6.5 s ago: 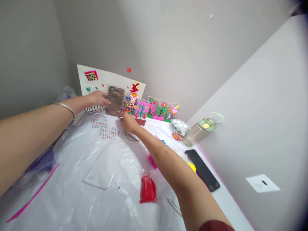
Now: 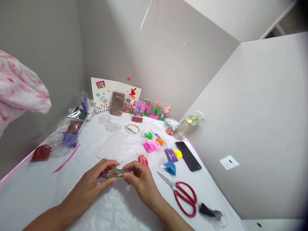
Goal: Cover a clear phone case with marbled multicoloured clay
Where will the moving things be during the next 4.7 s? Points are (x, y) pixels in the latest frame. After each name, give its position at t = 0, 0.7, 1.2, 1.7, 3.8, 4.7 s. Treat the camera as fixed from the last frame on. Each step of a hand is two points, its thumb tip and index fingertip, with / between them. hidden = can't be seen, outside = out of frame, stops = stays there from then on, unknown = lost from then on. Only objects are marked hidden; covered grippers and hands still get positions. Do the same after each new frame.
marbled multicoloured clay: (117, 173) (121, 183) (112, 187) (103, 223) (95, 188) (93, 188)
left hand: (117, 176)/(119, 167) (124, 180)/(125, 180) (97, 204)/(102, 200) outside (107, 194)/(111, 163) (108, 169)/(111, 150)
right hand: (121, 175)/(123, 172) (122, 171)/(120, 184) (116, 180)/(114, 190) (115, 204)/(106, 211) outside outside

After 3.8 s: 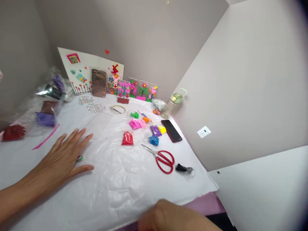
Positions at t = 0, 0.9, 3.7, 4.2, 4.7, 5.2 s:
marbled multicoloured clay: (79, 158) (78, 159) (33, 203) (43, 189) (73, 172) (99, 141)
left hand: (92, 162)/(93, 137) (93, 144)/(94, 127) outside/(66, 197) (70, 201)/(80, 177) (72, 174)/(76, 173) (94, 121)/(92, 116)
right hand: outside (83, 192)/(92, 192) (86, 184)/(90, 191) (101, 156)/(100, 163) (99, 162)/(93, 158) (96, 130)/(99, 130)

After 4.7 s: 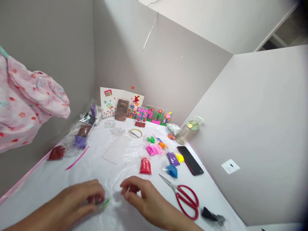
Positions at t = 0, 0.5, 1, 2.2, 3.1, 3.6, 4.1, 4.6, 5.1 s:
marbled multicoloured clay: (100, 202) (123, 168) (126, 166) (130, 170) (120, 162) (114, 165) (113, 169) (114, 174) (116, 172)
clear phone case: (117, 150) (117, 150) (112, 157) (123, 170) (115, 167) (110, 169) (110, 171) (110, 174) (112, 176)
left hand: (99, 204)/(102, 203) (120, 146)/(116, 141) (117, 146)/(116, 145) (125, 172)/(123, 169) (120, 163)/(117, 155) (113, 156)/(112, 148) (110, 154)/(110, 150) (112, 155)/(112, 154) (113, 156)/(114, 155)
right hand: (125, 194)/(119, 189) (122, 157)/(124, 157) (129, 153)/(130, 156) (130, 157)/(133, 149) (116, 173)/(121, 156) (109, 183)/(116, 159) (110, 179)/(116, 160) (108, 178)/(114, 167) (114, 173)/(117, 161)

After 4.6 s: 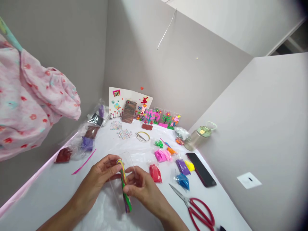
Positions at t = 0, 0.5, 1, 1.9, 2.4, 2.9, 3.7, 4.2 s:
marbled multicoloured clay: (125, 185) (127, 183) (132, 186) (137, 197) (138, 199) (136, 201) (135, 198) (140, 200)
clear phone case: (120, 185) (123, 187) (127, 193) (130, 205) (131, 207) (130, 206) (129, 205) (132, 206)
left hand: (123, 163)/(122, 161) (123, 164)/(124, 162) (126, 168)/(127, 165) (132, 178)/(131, 179) (132, 178)/(131, 182) (131, 175)/(128, 183) (129, 172)/(127, 182) (131, 180)/(127, 183)
right hand: (120, 192)/(124, 175) (127, 186)/(127, 169) (128, 185)/(128, 174) (130, 174)/(134, 183) (132, 172)/(134, 181) (131, 175)/(133, 178) (126, 186)/(133, 184) (127, 188)/(136, 190)

